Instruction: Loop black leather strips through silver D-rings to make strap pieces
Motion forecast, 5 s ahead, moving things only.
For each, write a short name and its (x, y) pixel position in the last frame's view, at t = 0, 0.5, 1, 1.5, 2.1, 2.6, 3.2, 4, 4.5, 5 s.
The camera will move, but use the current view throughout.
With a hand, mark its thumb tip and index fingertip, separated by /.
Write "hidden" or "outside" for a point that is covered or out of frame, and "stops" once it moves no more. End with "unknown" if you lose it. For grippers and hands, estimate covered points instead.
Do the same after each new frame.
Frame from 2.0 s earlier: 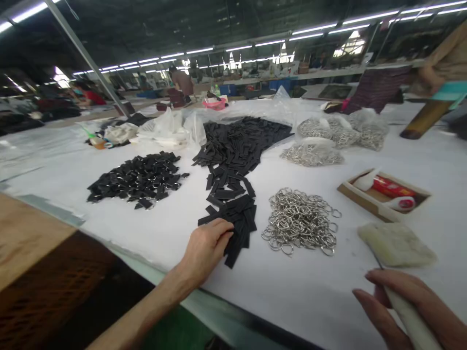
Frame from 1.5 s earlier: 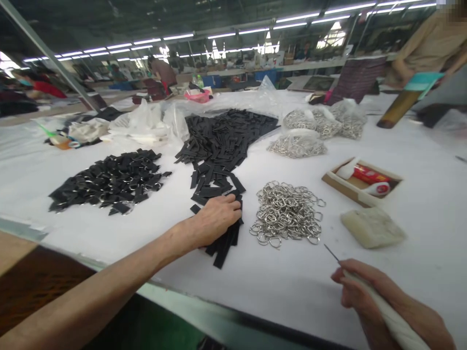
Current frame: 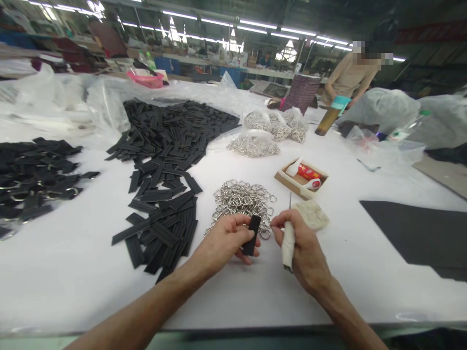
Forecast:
white-handled awl: (288, 239) (281, 252) (276, 256) (284, 267) (260, 269) (272, 265) (278, 242) (278, 238) (275, 238) (281, 241)
black leather strip: (252, 235) (255, 241) (255, 243) (250, 231) (245, 227) (246, 227) (250, 222) (250, 220) (250, 219) (252, 223)
silver D-ring: (266, 230) (265, 232) (259, 228) (250, 222) (247, 221) (248, 222) hidden hidden hidden hidden
left hand: (256, 234)/(260, 231) (258, 240)/(264, 223) (260, 240)/(266, 214) (256, 229)/(256, 223) (248, 225)/(248, 217) (246, 224)/(241, 219) (253, 219)/(252, 219) (256, 223)/(248, 219) (256, 222)/(252, 224) (257, 224)/(259, 227)
right hand: (276, 228)/(274, 226) (274, 233)/(270, 235) (269, 239)/(264, 239) (272, 244)/(270, 247) (255, 247)/(246, 254) (260, 242)/(254, 245) (259, 225)/(263, 224) (259, 224)/(264, 224) (257, 222)/(263, 226) (261, 224)/(265, 222)

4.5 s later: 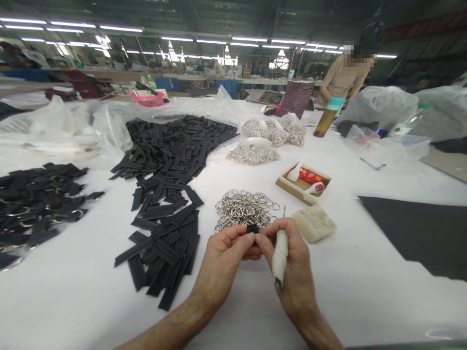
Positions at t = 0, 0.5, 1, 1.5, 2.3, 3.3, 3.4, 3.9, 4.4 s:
white-handled awl: (280, 251) (286, 254) (296, 252) (295, 258) (291, 259) (287, 257) (287, 258) (288, 261) (386, 280)
black leather strip: (252, 231) (255, 236) (262, 234) (262, 238) (260, 239) (257, 239) (256, 240) (254, 239) (259, 238)
silver D-ring: hidden hidden (266, 247) (264, 250) (262, 256) (255, 255) (256, 256) (253, 254) (258, 253)
left hand: (259, 234)/(256, 236) (259, 237)/(263, 239) (266, 241)/(268, 244) (269, 246)/(273, 236) (266, 245)/(275, 247) (265, 242)/(265, 249) (264, 242)/(266, 249) (263, 240)/(260, 245) (268, 238)/(263, 244)
right hand: (260, 234)/(266, 239) (264, 236)/(268, 234) (270, 234)/(279, 235) (271, 238)/(281, 242) (266, 238)/(276, 242) (263, 237)/(274, 243) (263, 237)/(273, 242) (266, 241)/(275, 244) (342, 247)/(327, 237)

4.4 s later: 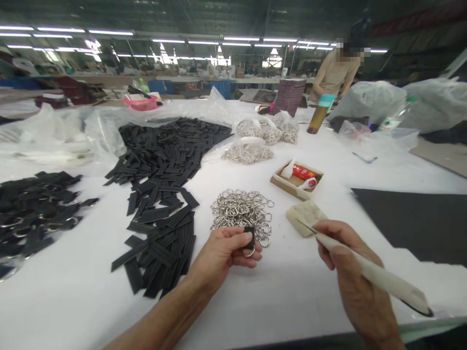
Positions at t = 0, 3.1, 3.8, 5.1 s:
white-handled awl: (365, 267) (420, 253) (361, 220) (359, 225)
black leather strip: (250, 236) (300, 231) (295, 232) (294, 228)
silver D-ring: (249, 251) (301, 243) (294, 245) (293, 241)
left hand: (258, 236)/(254, 242) (312, 231)/(298, 232) (305, 234)/(303, 242) (304, 231)/(304, 237)
right hand: (325, 239)/(313, 231) (387, 226)/(382, 241) (332, 204)/(337, 222) (331, 211)/(335, 228)

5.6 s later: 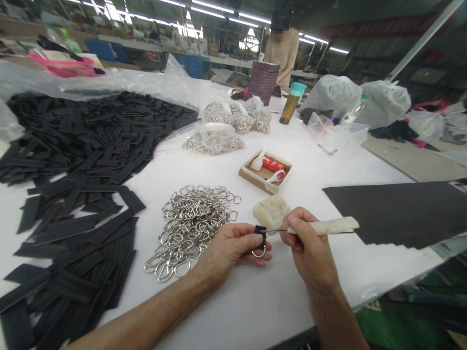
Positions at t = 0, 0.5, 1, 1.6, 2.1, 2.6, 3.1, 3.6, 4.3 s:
white-handled awl: (320, 228) (314, 221) (332, 253) (291, 266) (299, 296) (259, 299) hidden hidden (244, 340)
black leather strip: (260, 235) (260, 239) (258, 238) (256, 233) (257, 265) (217, 276) outside hidden hidden
silver D-ring: (259, 251) (257, 255) (255, 254) (257, 249) (256, 291) (215, 298) outside hidden hidden
black leather strip: hidden hidden hidden hidden hidden hidden hidden (14, 312) (23, 329)
left hand: (269, 239)/(270, 243) (270, 241)/(270, 251) (266, 238)/(266, 248) (267, 239)/(266, 238) (266, 272)/(266, 274) (224, 277)/(228, 281) outside outside/(31, 305) (22, 324)/(50, 302)
right hand: (289, 216)/(292, 232) (286, 214)/(293, 230) (293, 222)/(298, 214) (270, 240)/(269, 235) (271, 262)/(279, 270) (232, 275)/(243, 274) unknown

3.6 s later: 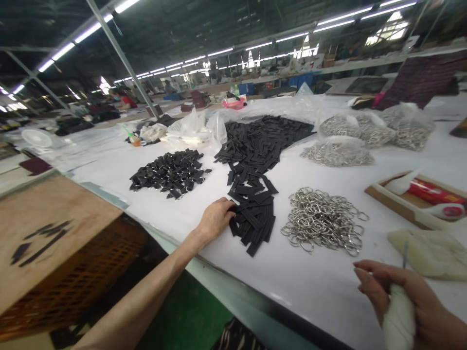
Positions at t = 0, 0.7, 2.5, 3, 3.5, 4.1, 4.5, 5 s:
white-handled awl: hidden (400, 308) hidden (354, 251) (363, 247) (364, 235) (369, 272) (344, 258)
black leather strip: (235, 210) (266, 213) hidden (322, 222) (322, 231) (325, 231) (324, 226) (324, 223)
silver D-ring: hidden hidden hidden hidden (342, 225) (333, 227) (326, 222) (325, 221)
left hand: (232, 214)/(238, 211) (271, 209)/(268, 209) unknown

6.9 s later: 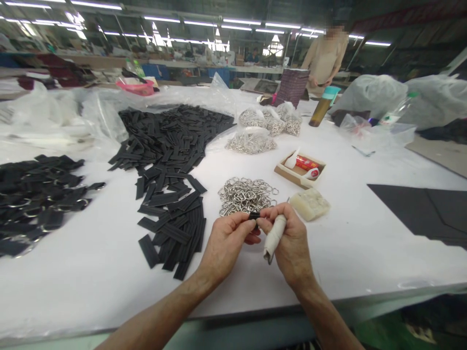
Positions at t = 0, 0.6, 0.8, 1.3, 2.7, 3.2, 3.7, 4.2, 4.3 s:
white-handled awl: (276, 234) (276, 236) (276, 236) (276, 237) (308, 241) (384, 229) (365, 203) (355, 202) (354, 202)
black leather strip: (254, 217) (255, 219) (255, 221) (254, 220) (254, 225) (256, 223) (280, 217) stops
left hand: (258, 222)/(263, 227) (265, 226)/(267, 227) (265, 228)/(270, 226) (262, 225)/(261, 227) (261, 223)/(263, 228) (266, 221)/(261, 224) (289, 217)/(284, 220) (293, 217)/(286, 223) (293, 218)/(285, 222)
right hand: (261, 218)/(269, 221) (263, 221)/(270, 225) (262, 222)/(268, 223) (261, 220)/(271, 227) (282, 222)/(295, 231) (347, 203)/(343, 218) (338, 188)/(338, 207) (331, 191)/(334, 207) (330, 192)/(334, 208)

